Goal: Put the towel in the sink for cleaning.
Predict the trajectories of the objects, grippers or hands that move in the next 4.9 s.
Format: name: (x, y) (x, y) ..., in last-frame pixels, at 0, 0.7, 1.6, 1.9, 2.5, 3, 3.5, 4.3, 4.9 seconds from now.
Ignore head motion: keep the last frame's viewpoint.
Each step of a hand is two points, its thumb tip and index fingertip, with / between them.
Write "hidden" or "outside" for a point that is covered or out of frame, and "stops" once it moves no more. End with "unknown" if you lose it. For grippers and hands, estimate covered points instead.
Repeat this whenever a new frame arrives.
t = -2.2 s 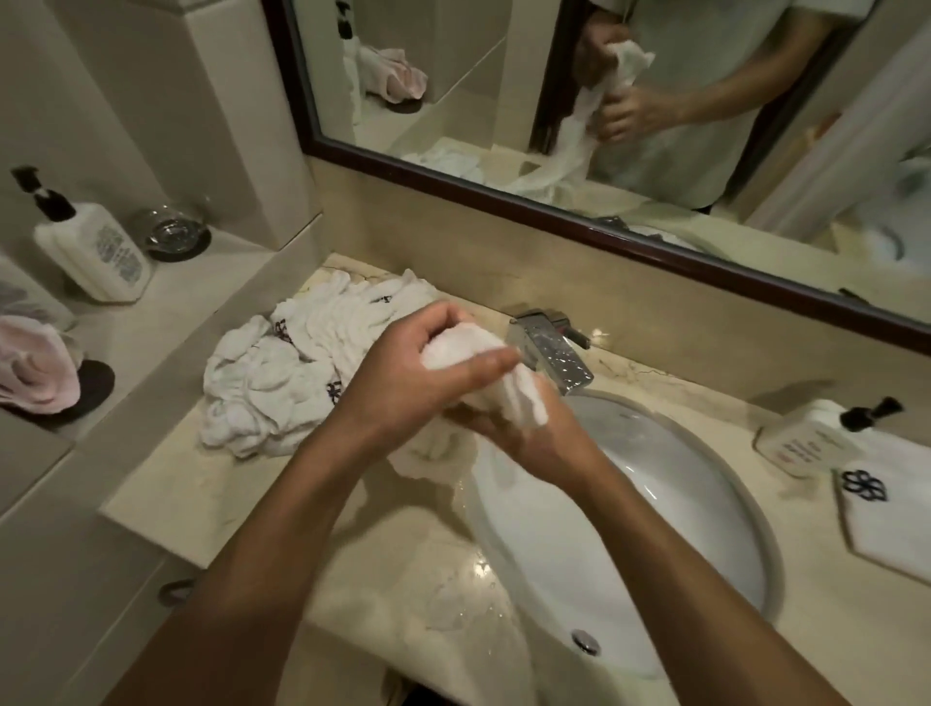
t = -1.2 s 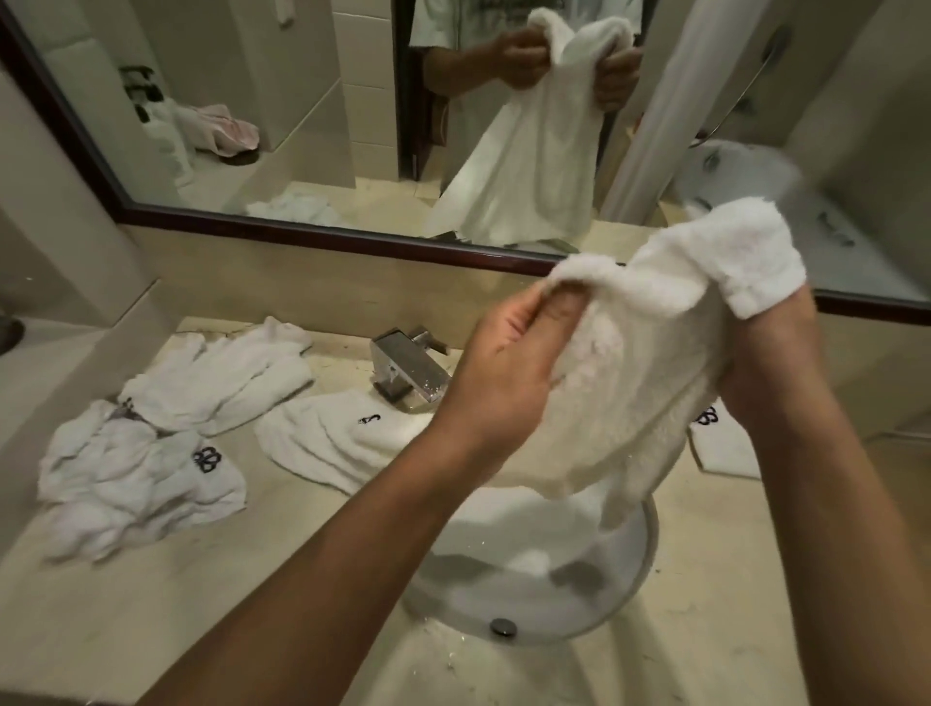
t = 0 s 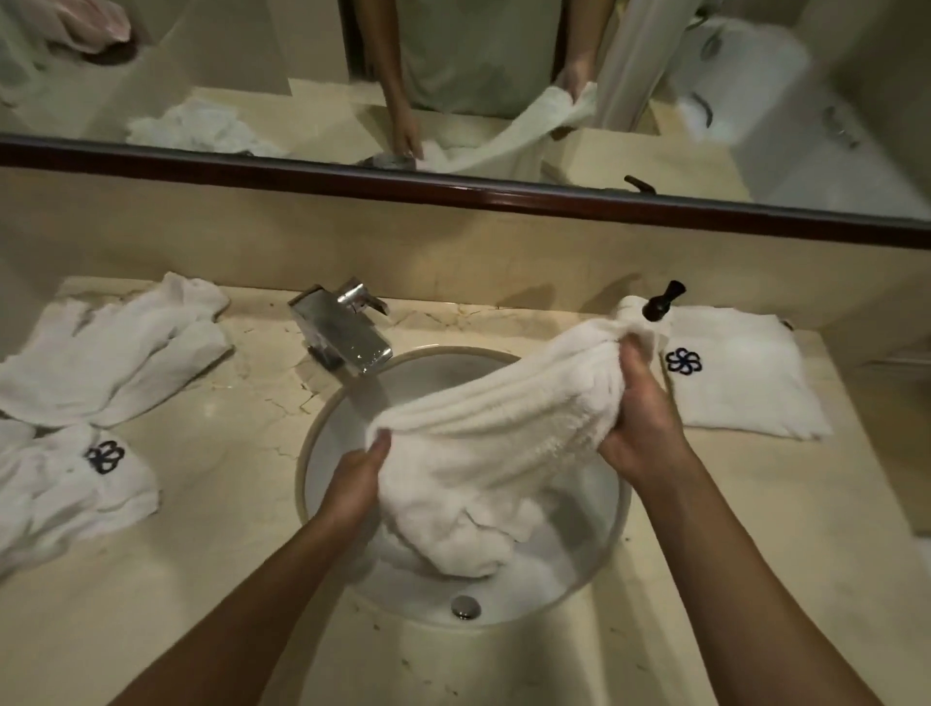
white hand towel: (487, 444) (564, 435) (612, 398) (606, 407) (534, 487) (407, 451) (410, 442) (399, 481) (397, 490)
left hand: (393, 428)/(409, 462) (594, 364)/(601, 375) (642, 301)/(667, 316) (634, 309)/(655, 324) (542, 392)/(537, 414) (374, 408)/(387, 419) (355, 417)/(374, 414) (382, 407)/(406, 407) (367, 410)/(384, 409)
right hand: (625, 328)/(573, 339) (637, 365)/(621, 353) (650, 281)/(642, 306) (657, 280)/(643, 308) (546, 370)/(534, 369) (416, 338)/(423, 352) (376, 295)/(387, 315) (370, 398)/(372, 410) (374, 393)/(382, 390)

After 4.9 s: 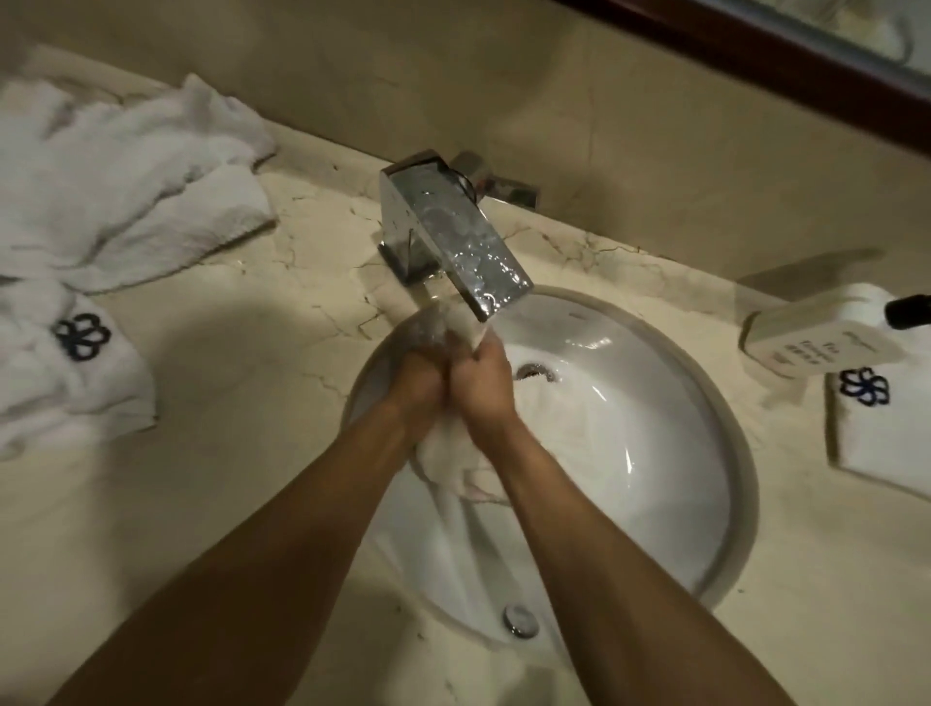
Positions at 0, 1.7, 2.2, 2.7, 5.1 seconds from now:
white hand towel: (458, 459) hidden hidden (471, 459) (482, 457)

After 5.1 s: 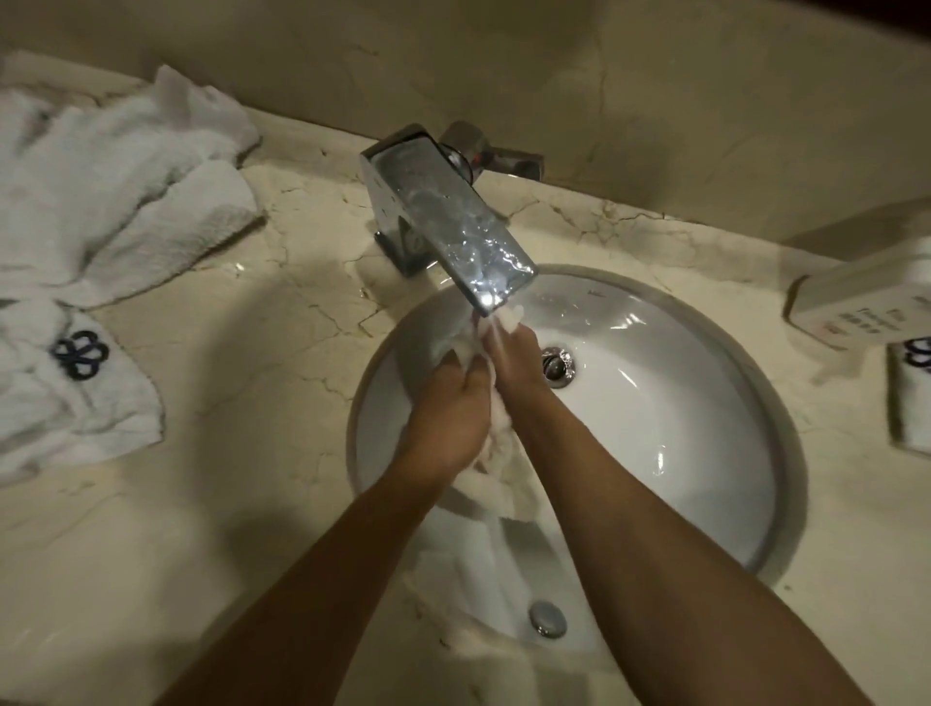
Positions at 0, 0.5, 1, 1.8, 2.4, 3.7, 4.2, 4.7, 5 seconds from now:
white hand towel: (499, 454) (477, 446) (475, 433) (498, 411) (494, 432) (470, 474) (487, 458) (502, 445) (511, 402)
left hand: (474, 343)/(486, 351) (453, 329)/(450, 357) (446, 373)/(461, 371) (458, 335)/(455, 332) (466, 328)/(471, 325) (479, 343)/(487, 357) unknown
right hand: (479, 311)/(468, 329) (519, 358)/(569, 360) (488, 438)/(447, 471) (561, 349)/(549, 339) (519, 445)/(526, 447) (490, 346)/(475, 356) unknown

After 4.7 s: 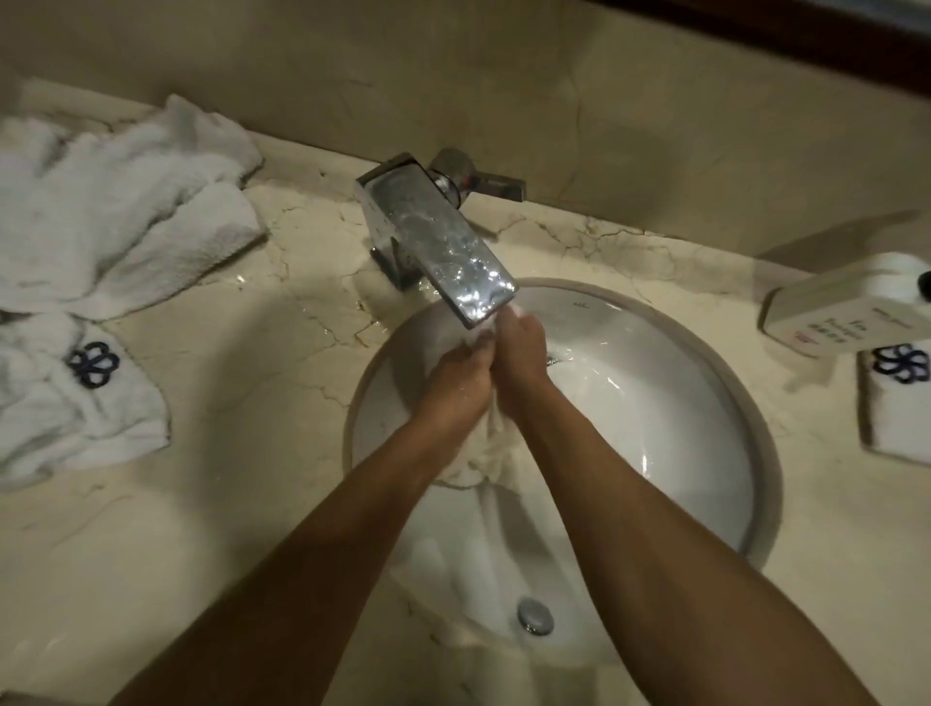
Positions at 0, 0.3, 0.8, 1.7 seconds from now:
white hand towel: (492, 448) (501, 408) (482, 430) (453, 442)
left hand: (483, 333)/(496, 352) (479, 417)/(477, 415) (435, 403)/(462, 389) (401, 403)/(449, 397)
right hand: (495, 316)/(476, 330) (571, 335)/(542, 338) (533, 406)/(528, 422) (472, 422)/(440, 431)

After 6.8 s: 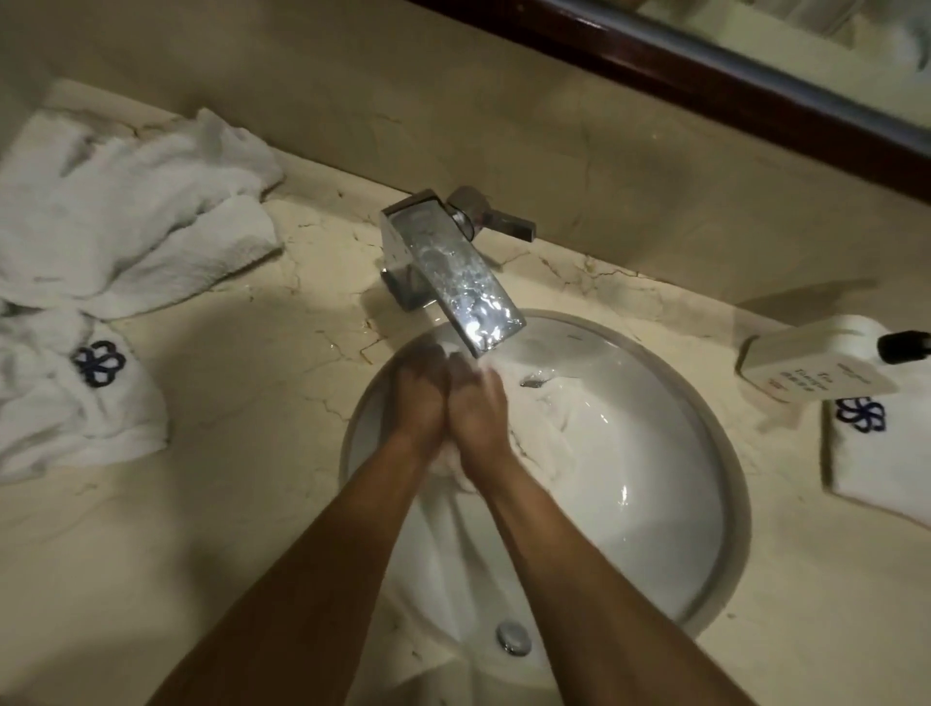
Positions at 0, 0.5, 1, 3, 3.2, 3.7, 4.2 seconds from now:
white hand towel: hidden hidden (518, 440) (485, 418) (500, 422) (473, 464) (528, 434)

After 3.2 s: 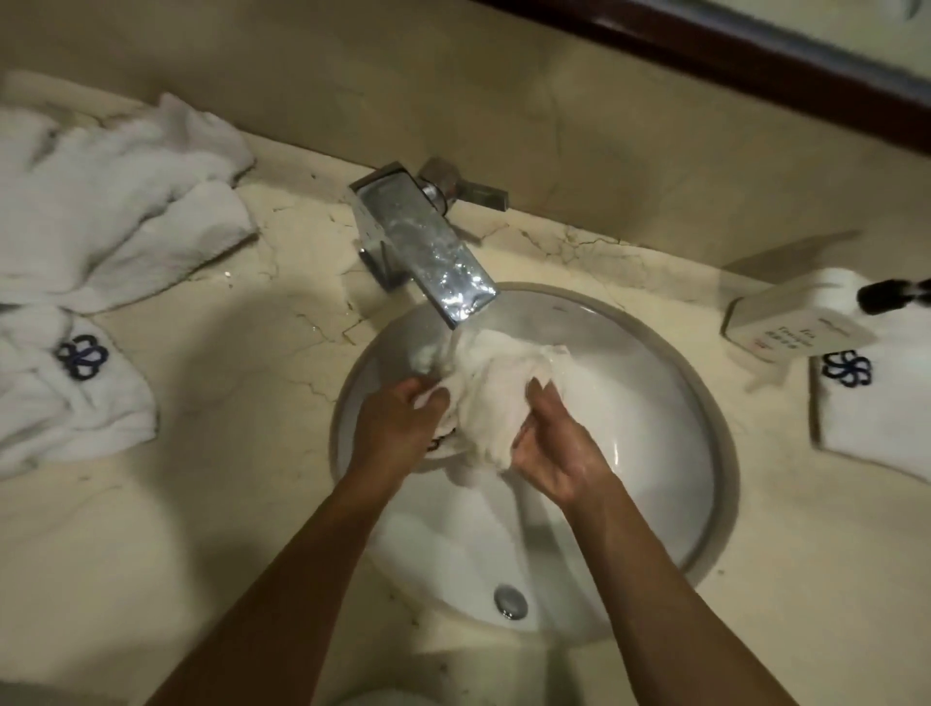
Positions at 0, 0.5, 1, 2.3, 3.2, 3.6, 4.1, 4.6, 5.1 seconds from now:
white hand towel: (487, 396) (462, 437) (515, 405) (532, 471) (487, 532) (549, 497) (586, 463) (491, 449) (555, 456)
left hand: (453, 387)/(447, 383) (459, 337)/(466, 349) (432, 346)/(447, 351) (522, 443)/(516, 391) (525, 528)/(515, 477) (541, 486)/(524, 475) (483, 460)/(464, 456) (476, 446)/(473, 428) (455, 464)/(448, 463)
right hand: (513, 377)/(491, 372) (465, 343)/(458, 358) (444, 345)/(436, 353) (531, 478)/(503, 447) (466, 550)/(474, 390) (559, 468)/(555, 431) (685, 467)/(671, 449) (477, 471)/(492, 437) (661, 479)/(635, 450)

